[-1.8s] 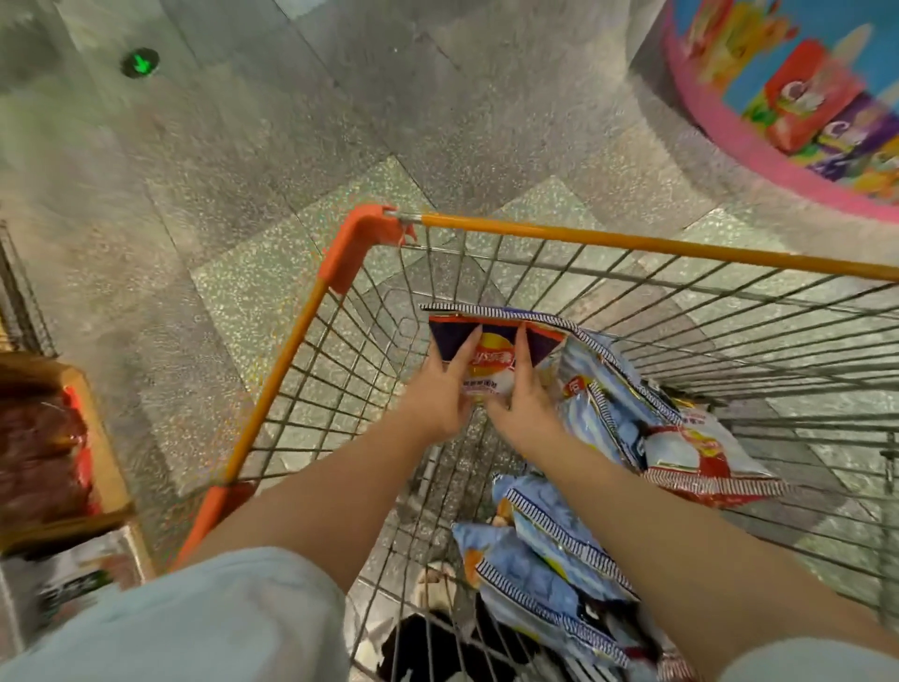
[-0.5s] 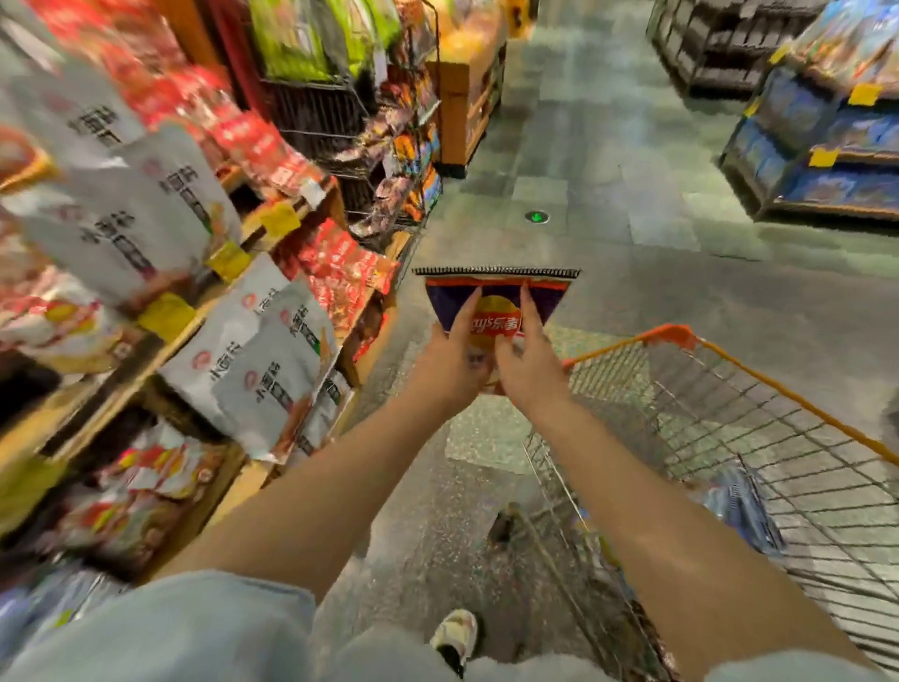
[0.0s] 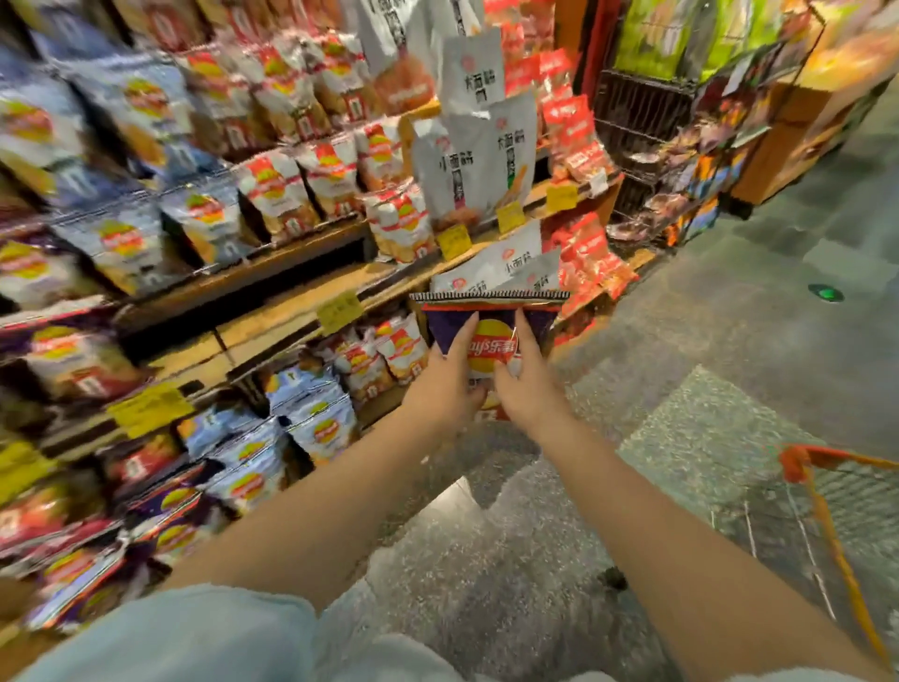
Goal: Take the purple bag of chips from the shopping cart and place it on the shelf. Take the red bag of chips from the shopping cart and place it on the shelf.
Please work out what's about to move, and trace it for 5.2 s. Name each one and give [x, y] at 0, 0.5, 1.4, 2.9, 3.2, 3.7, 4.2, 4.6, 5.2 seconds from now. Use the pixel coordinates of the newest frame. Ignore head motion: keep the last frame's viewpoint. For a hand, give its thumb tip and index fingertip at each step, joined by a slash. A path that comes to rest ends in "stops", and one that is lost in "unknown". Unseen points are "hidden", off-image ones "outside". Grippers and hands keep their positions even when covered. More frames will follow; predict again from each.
purple Lay's chip bag: [490, 346] [140, 360] [35, 347] [30, 383] [30, 383] hidden hidden hidden hidden
left hand: [487, 376]/[471, 310] [167, 392]/[109, 335] [32, 379]/[8, 327] [96, 395]/[67, 346] [214, 419]/[202, 358] [470, 527]/[491, 451] [822, 649]/outside outside outside
right hand: [495, 355]/[517, 302] [154, 380]/[163, 313] [79, 363]/[55, 318] [106, 367]/[116, 326] [223, 409]/[247, 358] [470, 523]/[518, 480] [838, 650]/outside outside outside

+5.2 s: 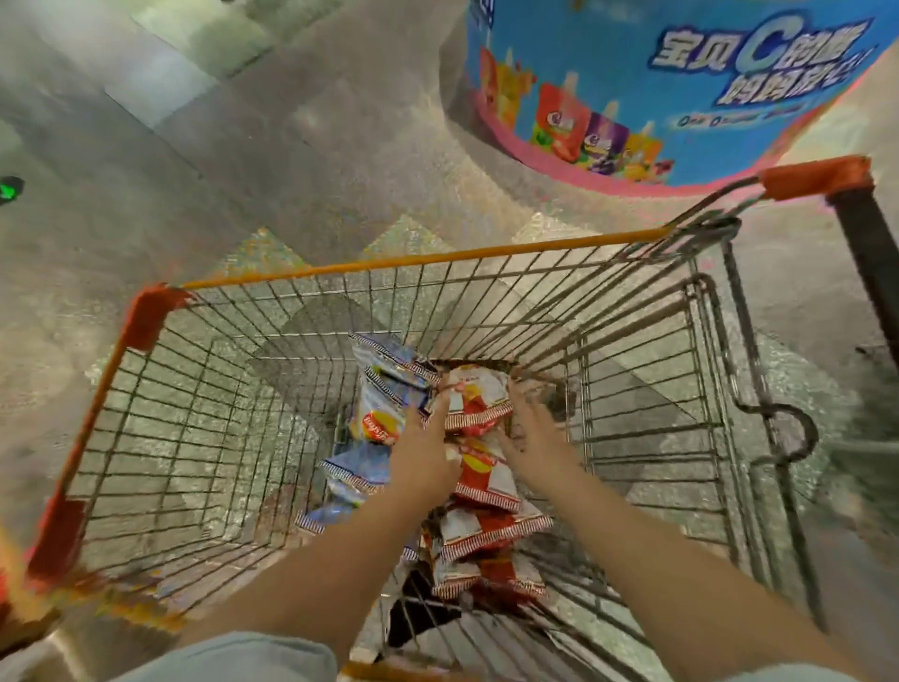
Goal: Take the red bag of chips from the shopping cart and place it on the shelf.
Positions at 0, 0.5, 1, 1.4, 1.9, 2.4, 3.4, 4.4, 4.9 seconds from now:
red and white Lay's chip bag: [475, 397] [480, 397] [473, 420] [475, 404] [480, 397] stops
left hand: [455, 455]/[445, 388] [468, 394]/[461, 360] [473, 450]/[467, 411] [465, 430]/[459, 388] [303, 493]/[302, 427] [96, 536]/[114, 454] [99, 333]/[149, 312] [330, 294]/[361, 335] [440, 376]/[470, 438]
right hand: [497, 429]/[511, 379] [490, 389]/[499, 356] [493, 448]/[497, 421] [475, 420]/[488, 387] [310, 483]/[340, 421] [149, 517]/[200, 456] [154, 345]/[203, 370] [319, 303]/[324, 359] [436, 377]/[429, 437]

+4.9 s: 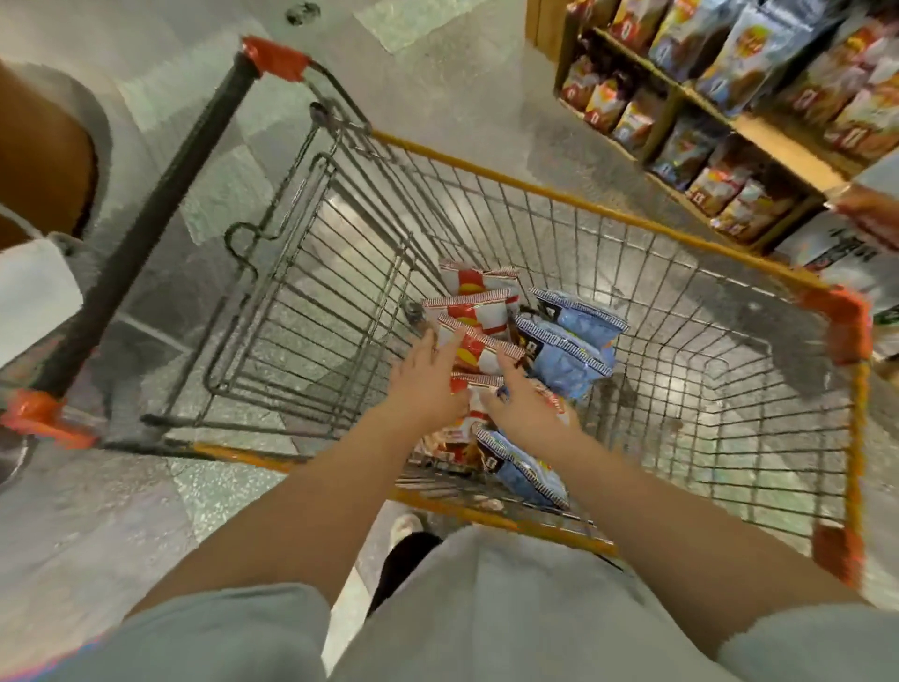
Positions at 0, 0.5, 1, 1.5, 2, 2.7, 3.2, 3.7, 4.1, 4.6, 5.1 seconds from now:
red and white Lay's chip bag: [457, 429] [455, 412] [459, 416] [468, 373] [624, 314] outside outside outside outside outside outside
left hand: [469, 388]/[457, 325] [441, 426]/[443, 369] [456, 416]/[458, 358] [452, 378]/[464, 316] [603, 347]/[658, 244] outside outside outside outside outside outside
right hand: [473, 388]/[492, 343] [452, 396]/[477, 360] [448, 409]/[481, 367] [438, 369]/[491, 327] [604, 338]/[727, 281] unknown

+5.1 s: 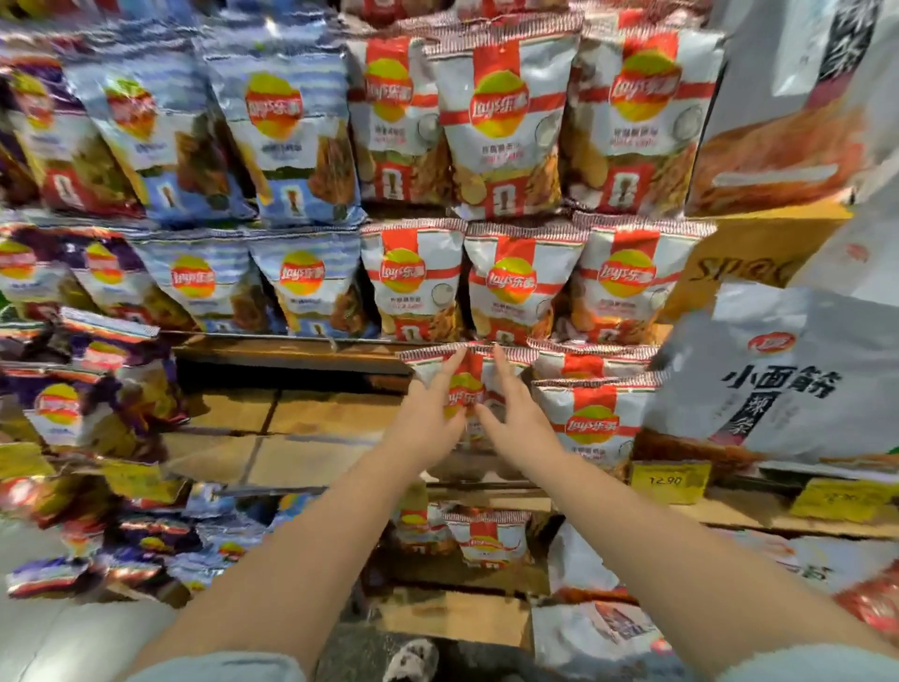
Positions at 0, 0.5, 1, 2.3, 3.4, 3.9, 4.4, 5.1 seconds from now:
red and white Lay's chip bag: [466, 391] [464, 373] [459, 371] hidden hidden hidden hidden hidden
left hand: [468, 404]/[461, 340] [469, 396]/[468, 344] [464, 413]/[459, 359] outside unknown
right hand: [476, 399]/[497, 339] [477, 383]/[500, 336] [467, 401]/[497, 356] outside unknown

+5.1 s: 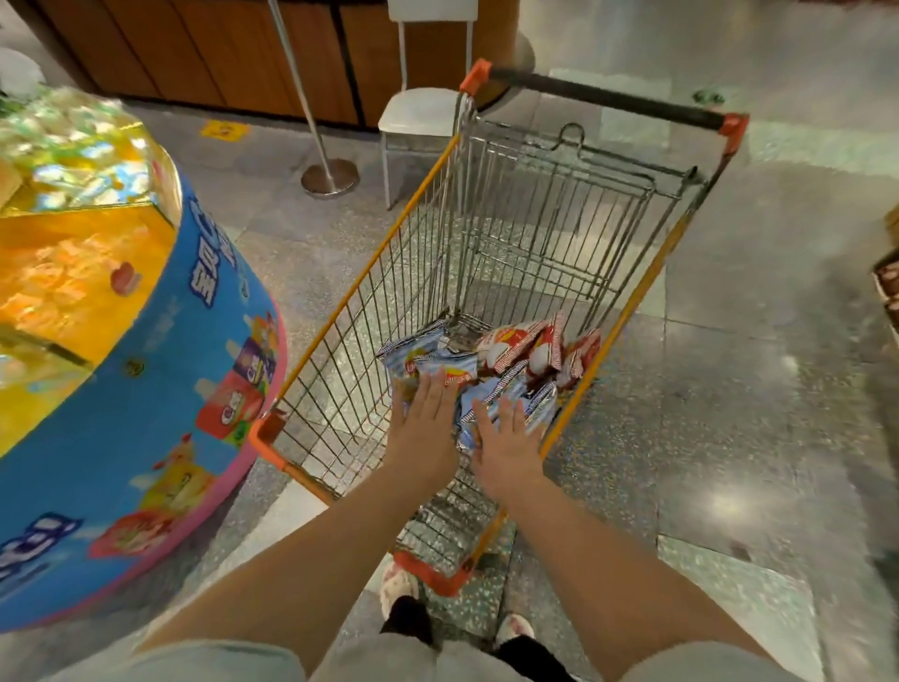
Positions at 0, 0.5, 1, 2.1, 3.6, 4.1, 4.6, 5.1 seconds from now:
red and white Lay's chip bag: [508, 345] [508, 345] [508, 345] [539, 424] [679, 421] [848, 631] outside hidden
left hand: [451, 427]/[448, 369] [491, 430]/[491, 369] [544, 343]/[572, 298] [574, 317]/[613, 314] [633, 275]/[698, 240] [617, 395]/[726, 350] outside unknown
right hand: [474, 444]/[480, 394] [563, 445]/[570, 401] [587, 374]/[624, 350] [584, 341]/[622, 350] [629, 279]/[694, 267] [593, 402]/[694, 457] unknown

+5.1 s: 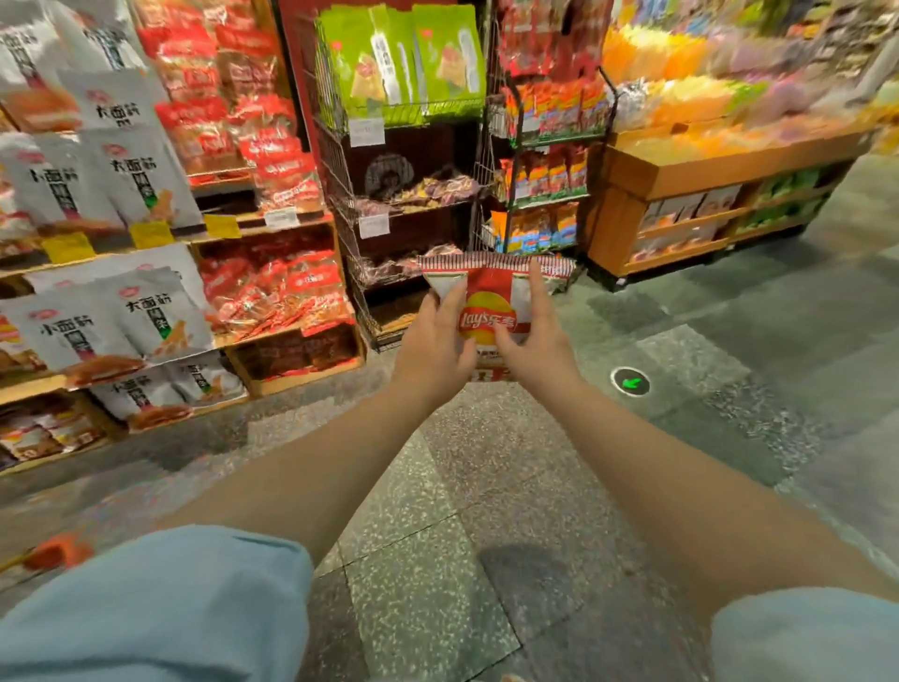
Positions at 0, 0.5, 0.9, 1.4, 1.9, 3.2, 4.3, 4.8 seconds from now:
red and white Lay's chip bag: [489, 315] [331, 259] [206, 225] outside outside outside outside outside
left hand: [473, 335]/[460, 276] [333, 275]/[290, 235] [207, 241]/[161, 208] outside outside outside outside outside
right hand: [493, 320]/[534, 252] [336, 268]/[349, 212] [219, 237]/[215, 182] [1, 223]/outside outside outside outside outside

